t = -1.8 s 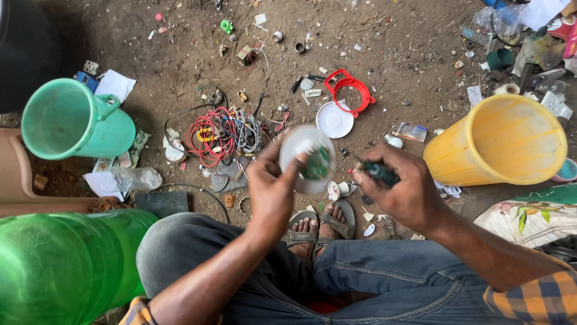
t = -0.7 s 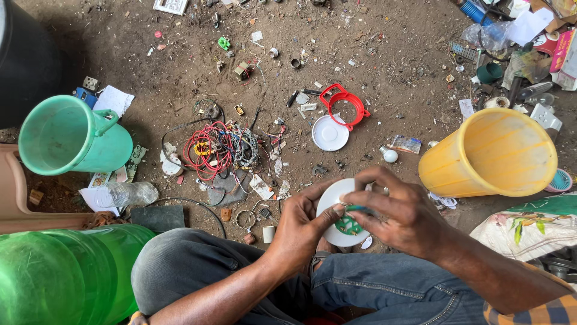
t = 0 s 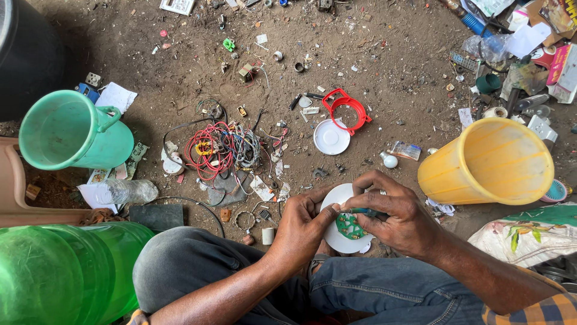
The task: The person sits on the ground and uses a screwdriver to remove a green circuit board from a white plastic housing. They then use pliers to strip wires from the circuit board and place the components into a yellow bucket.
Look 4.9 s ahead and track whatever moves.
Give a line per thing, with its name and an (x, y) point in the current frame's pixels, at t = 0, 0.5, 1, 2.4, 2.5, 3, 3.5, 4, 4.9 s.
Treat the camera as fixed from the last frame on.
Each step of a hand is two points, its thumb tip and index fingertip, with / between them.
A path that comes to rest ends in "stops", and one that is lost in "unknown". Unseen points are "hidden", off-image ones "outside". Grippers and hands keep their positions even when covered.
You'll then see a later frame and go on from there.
round white plastic housing: (348, 218) (347, 217) (348, 217) (352, 211) (352, 217) (350, 228) (341, 227) (322, 209) (311, 205)
green circuit board: (351, 225) (350, 223) (351, 221) (360, 217) (361, 221) (360, 232) (350, 228) (333, 207) (321, 201)
teal-handled screwdriver: (365, 212) (367, 214) (405, 180) (389, 201) (389, 202) (378, 213) (371, 220) (376, 219) (367, 227)
left hand: (338, 208)/(343, 193) (338, 208)/(343, 191) (334, 205)/(338, 191) (336, 207)/(338, 196) (330, 198)/(335, 193) (329, 198)/(366, 192) (328, 197)/(355, 189) (304, 186)/(332, 171) (312, 192)/(323, 171)
right hand: (355, 221)/(346, 205) (360, 224)/(352, 204) (395, 191)/(387, 190) (375, 215)/(368, 191) (374, 216)/(370, 196) (363, 225)/(354, 206) (357, 225)/(352, 213) (376, 234)/(356, 199) (379, 244)/(365, 217)

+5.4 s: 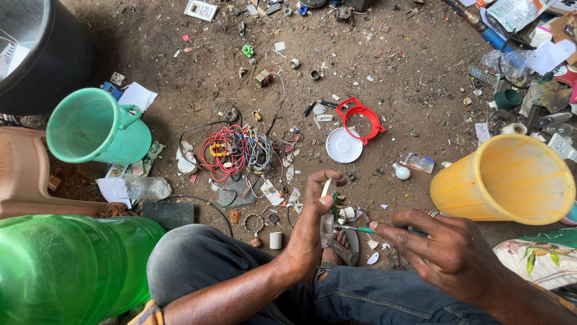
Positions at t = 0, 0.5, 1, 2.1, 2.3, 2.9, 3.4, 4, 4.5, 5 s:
round white plastic housing: (326, 212) (327, 211) (326, 209) (327, 213) (329, 213) (337, 219) (335, 219) (334, 214) (336, 212) (319, 199)
green circuit board: (336, 207) (336, 206) (335, 205) (337, 209) (337, 208) (347, 213) (344, 215) (340, 205) (342, 205) (328, 196)
teal-handled screwdriver: (379, 231) (384, 233) (379, 227) (374, 226) (379, 223) (370, 238) (367, 237) (365, 231) (381, 227) (393, 205)
left hand: (328, 201)/(338, 181) (325, 196)/(334, 178) (325, 195)/(332, 175) (321, 193)/(330, 177) (324, 193)/(332, 176) (332, 195)/(343, 183) (329, 194)/(340, 182) (331, 193)/(336, 180) (325, 191)/(333, 173) (295, 181)/(333, 155)
right hand: (402, 253)/(376, 226) (393, 253)/(384, 221) (403, 248)/(387, 221) (387, 246)/(378, 216) (395, 237)/(382, 215) (360, 245)/(359, 228) (362, 244)/(358, 226) (352, 236)/(345, 215) (357, 229)/(360, 219) (373, 210)/(370, 189)

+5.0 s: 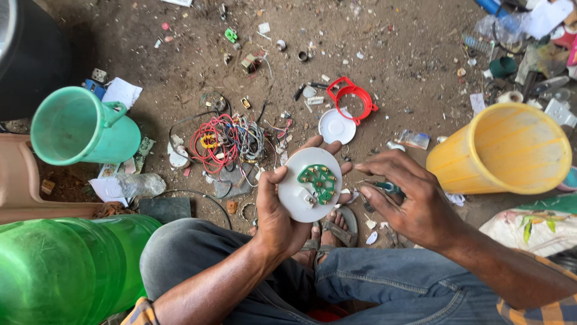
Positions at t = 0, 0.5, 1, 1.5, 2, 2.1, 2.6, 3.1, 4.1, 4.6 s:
round white plastic housing: (309, 185) (329, 201) (341, 213) (323, 213) (317, 222) (320, 225) (321, 225) (325, 231) stops
green circuit board: (318, 181) (338, 200) (353, 212) (331, 208) (327, 220) (330, 223) (333, 223) (336, 226) stops
teal-handled screwdriver: (386, 186) (382, 210) (373, 212) (396, 196) (391, 236) (398, 232) (393, 230) (393, 232) (389, 230) (387, 229)
left hand: (281, 168)/(321, 139) (300, 175)/(348, 158) (320, 186)/(357, 185) (294, 185)/(332, 170) (291, 198)/(331, 187) (295, 201)/(336, 191) (305, 203)/(337, 191) (323, 221)/(345, 200) (320, 214)/(341, 200) (320, 211)/(342, 200)
right hand: (365, 192)/(361, 171) (362, 232)/(359, 183) (359, 245)/(344, 191) (401, 214)/(378, 175) (405, 255)/(398, 224) (407, 251)/(397, 219) (402, 248)/(388, 218) (397, 249)/(387, 220) stops

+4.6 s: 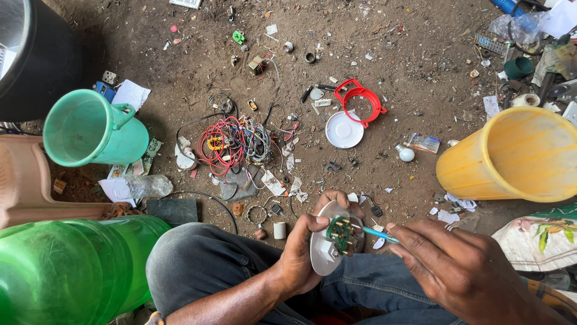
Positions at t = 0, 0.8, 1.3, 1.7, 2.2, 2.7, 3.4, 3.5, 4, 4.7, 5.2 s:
round white plastic housing: (329, 238) (345, 244) (345, 241) (351, 240) (317, 196) (327, 202) (337, 217) (337, 216) (334, 212) (337, 214) (339, 215)
green circuit board: (340, 234) (355, 239) (353, 237) (358, 234) (324, 192) (333, 200) (343, 217) (343, 216) (338, 215) (340, 217) (342, 217)
teal-handled screwdriver: (389, 237) (379, 233) (380, 221) (385, 219) (386, 206) (403, 205) (386, 230) (386, 230) (380, 233) (378, 233) (385, 238)
left hand: (322, 219)/(344, 207) (332, 225)/(362, 194) (334, 221)/(360, 197) (362, 241)/(360, 197) (322, 197)/(317, 172) (334, 209)/(325, 176) (346, 223)/(341, 183) (345, 222)/(340, 183) (336, 228)/(336, 184) (341, 227)/(340, 184) (345, 228)/(341, 182)
right hand: (404, 260)/(392, 231) (365, 240)/(370, 225) (364, 234)/(370, 219) (369, 230)/(372, 219) (375, 213)/(380, 206) (400, 216)/(396, 180) (392, 245)/(386, 219) (392, 243)/(386, 219) (389, 248)/(380, 224) (397, 258)/(377, 231) (394, 253)/(388, 227)

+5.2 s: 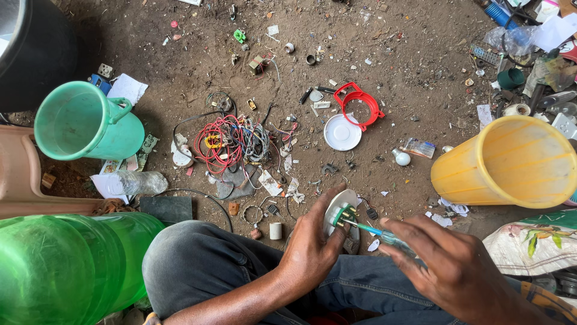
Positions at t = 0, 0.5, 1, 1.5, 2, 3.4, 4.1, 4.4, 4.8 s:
round white plastic housing: (341, 213) (341, 213) (358, 237) (362, 245) (340, 216) (356, 219) (341, 217) (342, 221) (344, 222)
green circuit board: (344, 216) (345, 217) (363, 236) (367, 249) (344, 214) (372, 216) outside outside outside
teal-handled screwdriver: (386, 237) (386, 235) (398, 233) (371, 246) (391, 201) (397, 226) outside outside outside
left hand: (347, 226)/(344, 181) (344, 229)/(342, 189) (363, 243)/(362, 204) (366, 244)/(366, 213) (340, 219)/(337, 189) (337, 195)/(353, 192) (326, 195)/(337, 187) (328, 194)/(338, 191) (334, 198)/(340, 193)
right hand: (395, 252)/(389, 226) (397, 252)/(389, 227) (388, 242)/(389, 219) (372, 256)/(362, 228) (378, 209)/(375, 188) (376, 248)/(368, 196) outside outside (569, 168)/outside

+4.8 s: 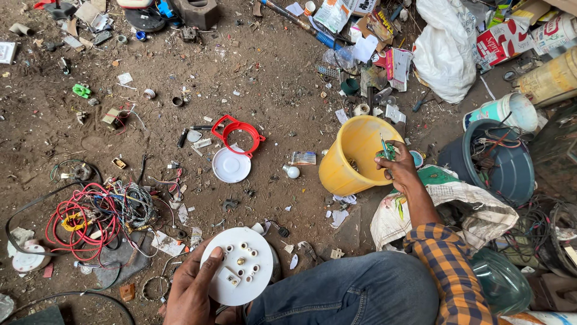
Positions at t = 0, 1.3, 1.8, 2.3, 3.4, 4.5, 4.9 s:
round white plastic housing: (236, 266) (304, 180) (330, 174) (352, 170) (370, 176) stops
green circuit board: (386, 153) (400, 153) (409, 156) (385, 154) (386, 151) (382, 150) (377, 148)
teal-handled screwdriver: (386, 149) (400, 149) (416, 147) (396, 147) (395, 146) (393, 147) (402, 156)
left hand: (218, 247)/(225, 239) (292, 175)/(296, 166) (373, 135)/(378, 108) (362, 142)/(353, 155) (380, 149)/(374, 143) (376, 149)/(373, 149) (371, 148)/(370, 147)
right hand: (376, 160)/(386, 143) (384, 150)/(401, 144) (404, 150)/(421, 143) (386, 153)/(395, 138) (382, 154)/(392, 140) (385, 152)/(390, 140) (402, 152)/(408, 139)

